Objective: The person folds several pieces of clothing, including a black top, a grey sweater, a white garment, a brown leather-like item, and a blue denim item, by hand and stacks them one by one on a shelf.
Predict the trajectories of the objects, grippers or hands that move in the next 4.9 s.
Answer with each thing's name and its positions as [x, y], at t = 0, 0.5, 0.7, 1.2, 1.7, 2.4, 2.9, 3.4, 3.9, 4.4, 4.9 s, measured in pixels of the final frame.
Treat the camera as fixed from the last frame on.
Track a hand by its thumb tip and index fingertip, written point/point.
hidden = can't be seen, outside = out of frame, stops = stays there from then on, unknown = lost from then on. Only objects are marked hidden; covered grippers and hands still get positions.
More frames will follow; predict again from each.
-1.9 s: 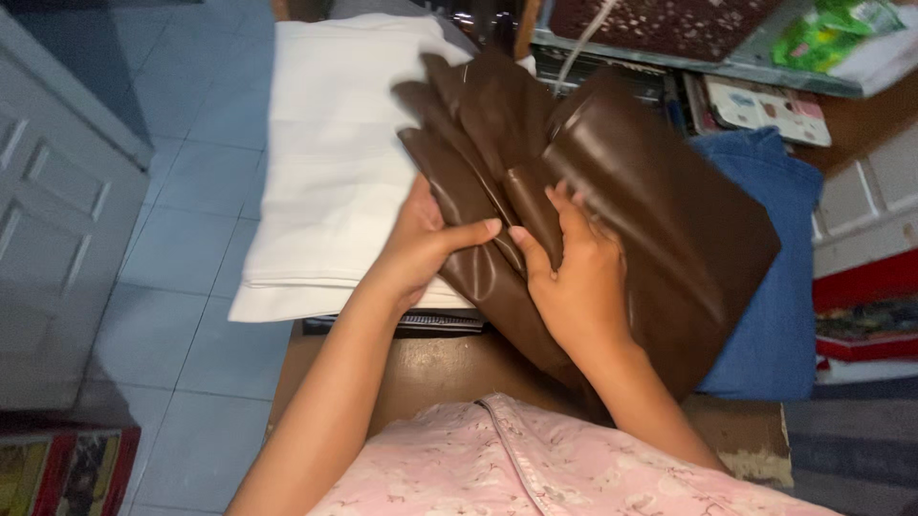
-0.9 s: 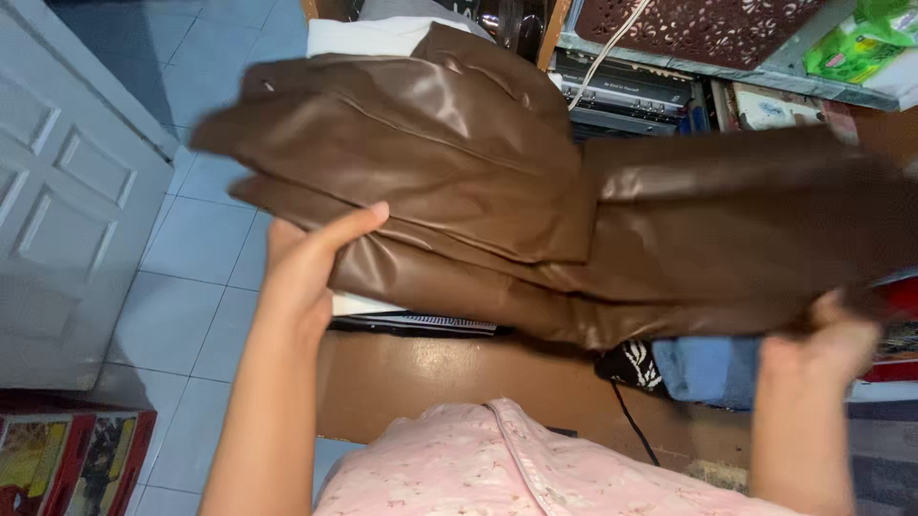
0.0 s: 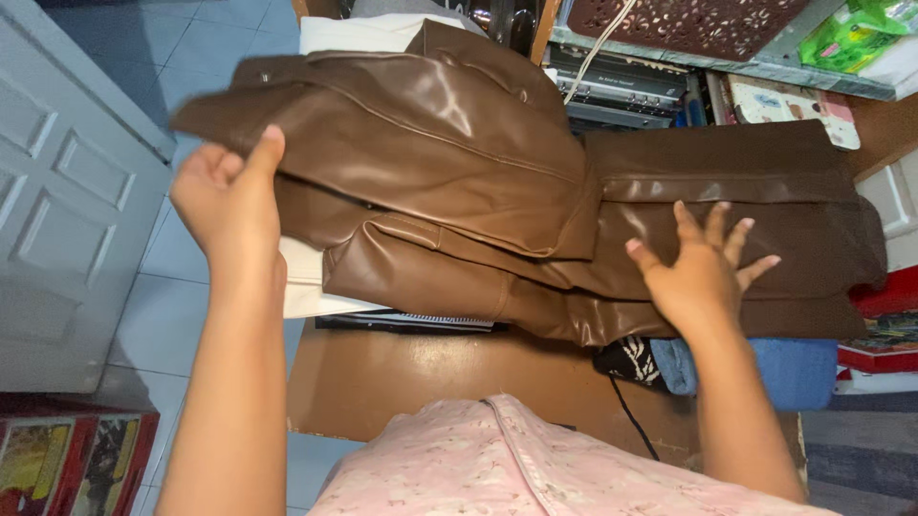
brown leather garment: [545, 201] [573, 225] [574, 224] [594, 206] [579, 220] [569, 224] [582, 220] [597, 220] [621, 207] [506, 199] [437, 176]
left hand: [275, 131]/[236, 142] [561, 111]/[536, 30] [577, 145]/[575, 61] [574, 191]/[550, 116] [546, 211]/[503, 156] [552, 206]/[537, 154] [553, 206]/[535, 158] [585, 243]/[589, 201] [582, 251]/[591, 207] [438, 115]/[511, 106] [424, 131]/[487, 116]
right hand: [638, 241]/[685, 205] [542, 173]/[652, 85] [705, 118]/[710, 97] [880, 164]/[898, 158] [827, 249]/[896, 244] [565, 187]/[578, 156] [819, 241]/[896, 294] [864, 267]/[832, 256] [879, 190]/[874, 173] [551, 139]/[587, 145] [540, 154]/[554, 132]

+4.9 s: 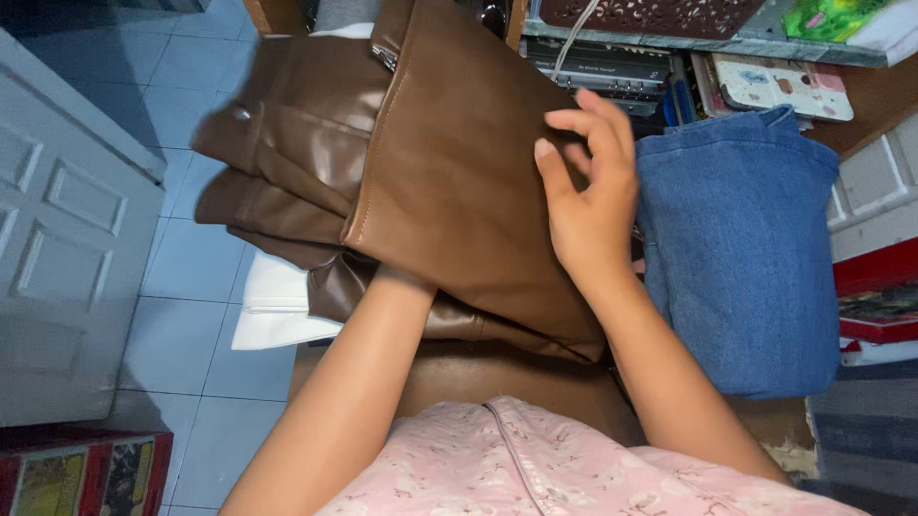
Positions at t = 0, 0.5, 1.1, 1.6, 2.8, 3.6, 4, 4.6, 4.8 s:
brown leather garment: [423, 179] [405, 185] [403, 196] [402, 199] [411, 173] [238, 160] [249, 189] [371, 166] [382, 203]
left hand: [407, 134]/[470, 114] [310, 145]/[352, 103] [217, 78]/[156, 36] [433, 154]/[415, 107] [367, 126]/[263, 86] [173, 63]/[241, 37] [211, 105]/[284, 81] [178, 136]/[265, 113] [174, 143]/[267, 140]
right hand: [525, 151]/[538, 127] [431, 156]/[476, 85] [368, 206]/[396, 120] [442, 204]/[433, 158] [516, 113]/[533, 29] [306, 237]/[171, 121] [398, 174]/[456, 43] [539, 110]/[516, 114] [517, 168]/[506, 168]

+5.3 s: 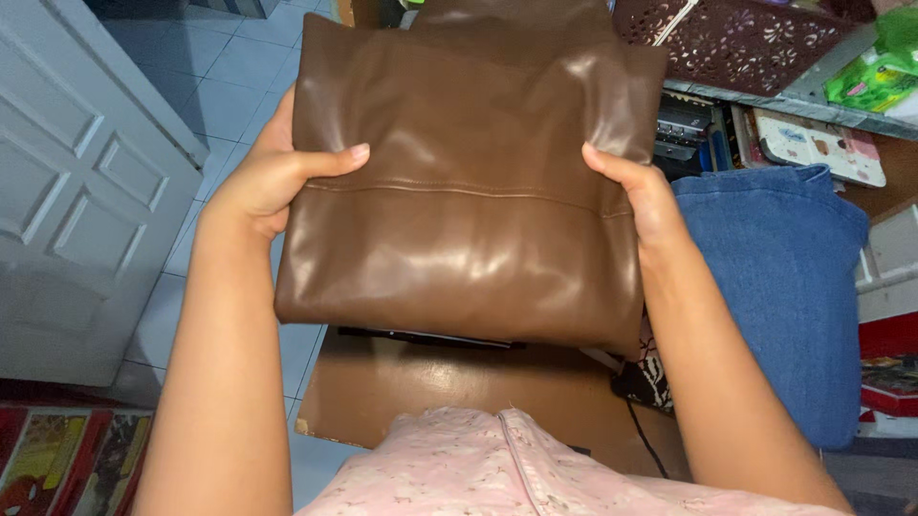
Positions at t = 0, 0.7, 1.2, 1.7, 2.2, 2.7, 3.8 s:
brown leather garment: [470, 172] [474, 174] [490, 171] [504, 163] stops
blue denim garment: [775, 294] [775, 294] [775, 294] [775, 294] [775, 294] [775, 294] [880, 300]
left hand: [362, 163]/[330, 80] [387, 156]/[314, 82] [482, 166]/[458, 120] [485, 166]/[466, 124] [456, 167]/[436, 122] [604, 189]/[612, 172] [743, 266]/[699, 276]
right hand: [588, 154]/[567, 149] [579, 172]/[561, 176] [585, 206]/[587, 218] [544, 218]/[592, 170] [669, 285]/[718, 252] [814, 363]/[835, 370] outside/[879, 335]

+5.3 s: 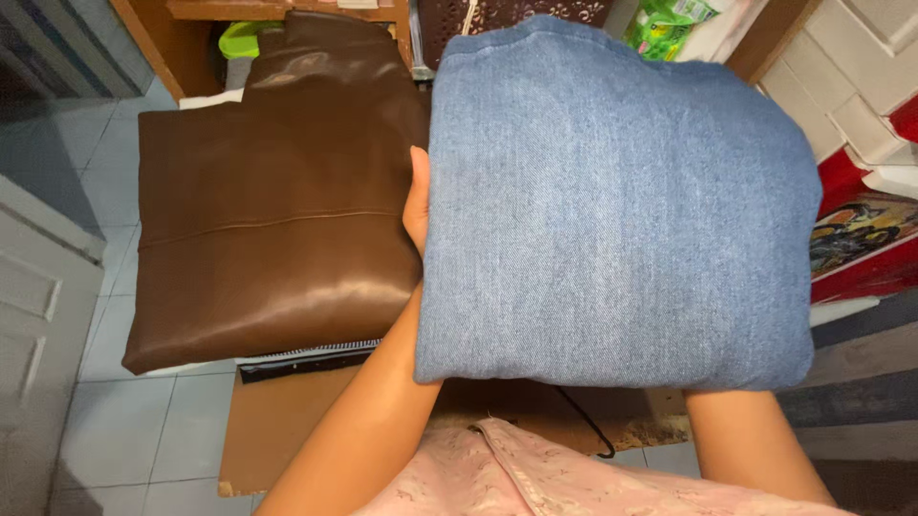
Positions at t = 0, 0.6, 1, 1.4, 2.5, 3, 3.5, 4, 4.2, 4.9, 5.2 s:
blue denim garment: [614, 215] [444, 151] [314, 196] [294, 184] [284, 196] stops
black floral knit top: [561, 263] [561, 263] [561, 263] [561, 263] [561, 263] [561, 263] [578, 265] [609, 221] [646, 168] [669, 237] [661, 205]
left hand: [416, 153]/[489, 136] [182, 59]/[238, 61] [165, 135]/[213, 131] [166, 132]/[214, 132] [364, 165]/[329, 115] [364, 167]/[329, 122] [365, 167]/[330, 122] [500, 286]/[535, 285] [550, 329]/[584, 331] [518, 150]/[599, 137] [514, 130]/[594, 118]
right hand: [723, 212]/[681, 193] [640, 58]/[595, 54] [451, 123]/[419, 129] [433, 126]/[404, 138] [534, 240]/[549, 219] [560, 309]/[603, 276] [631, 321]/[620, 319] [711, 207]/[679, 188] [764, 158]/[717, 142] [727, 294]/[661, 265] [879, 344]/[778, 369]

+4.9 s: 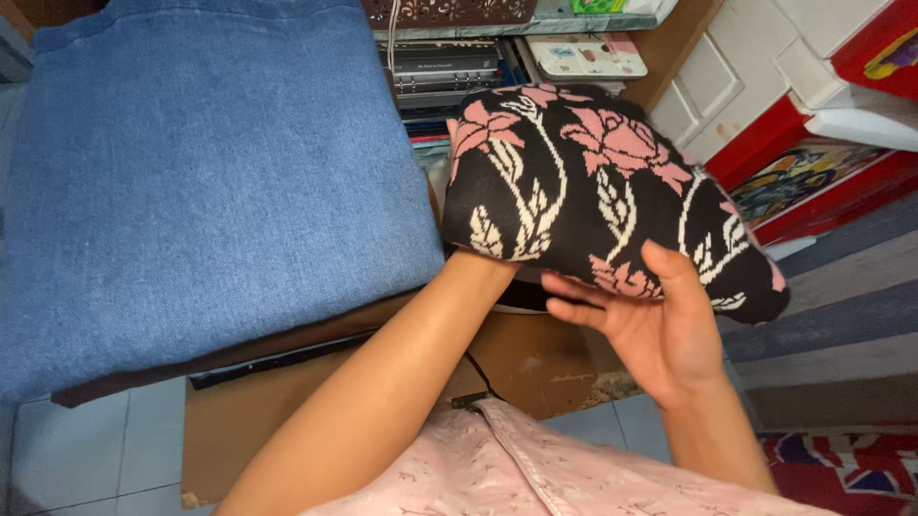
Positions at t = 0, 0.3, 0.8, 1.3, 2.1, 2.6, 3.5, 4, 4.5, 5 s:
black floral knit top: [602, 193] [592, 161] [532, 166] [282, 107] [209, 168] [192, 178] [152, 181] stops
left hand: [444, 123]/[523, 99] [436, 102]/[516, 80] [360, 97]/[449, 67] outside outside outside/[58, 270] [117, 207]/outside [183, 222]/[99, 173] [175, 222]/[94, 175] [178, 218]/[106, 175]
right hand: [664, 239]/[601, 221] [797, 263]/[715, 302] [766, 93]/[710, 82] outside [346, 92]/[338, 104] [350, 107]/[342, 116] [307, 190]/[319, 117] [298, 215]/[301, 148] [324, 220]/[316, 158] [591, 268]/[598, 249]

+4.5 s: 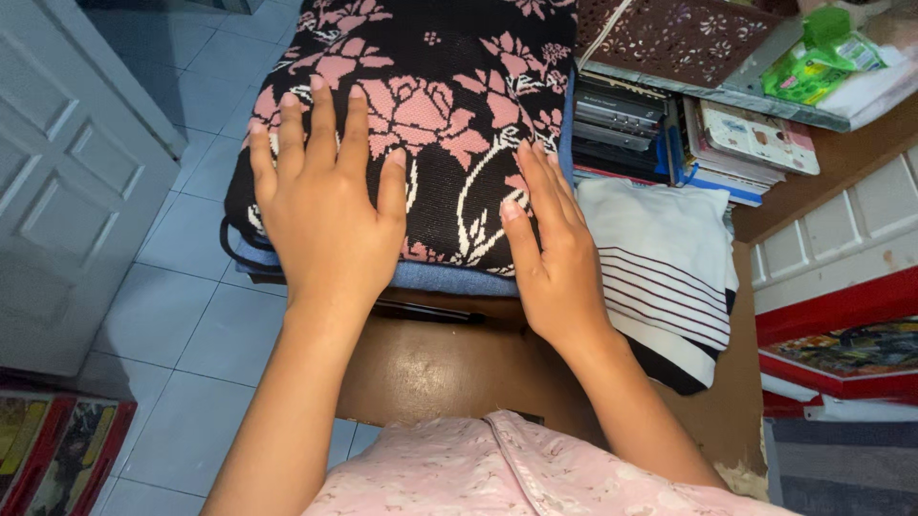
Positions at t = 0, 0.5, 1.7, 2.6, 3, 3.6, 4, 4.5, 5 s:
left hand: [394, 159]/[354, 97] [398, 157]/[361, 100] [402, 165]/[367, 111] [395, 165]/[356, 112] [394, 164]/[356, 110] [395, 178]/[368, 125] [374, 176]/[374, 124] [144, 220]/[237, 161] outside/[24, 337]
right hand: [510, 205]/[526, 148] [696, 348]/[711, 333] [652, 339]/[647, 329] [589, 265]/[571, 254] [588, 270]/[569, 264] [612, 261]/[597, 250] [691, 202]/[697, 162] [579, 182]/[486, 122] [281, 274]/[184, 252]

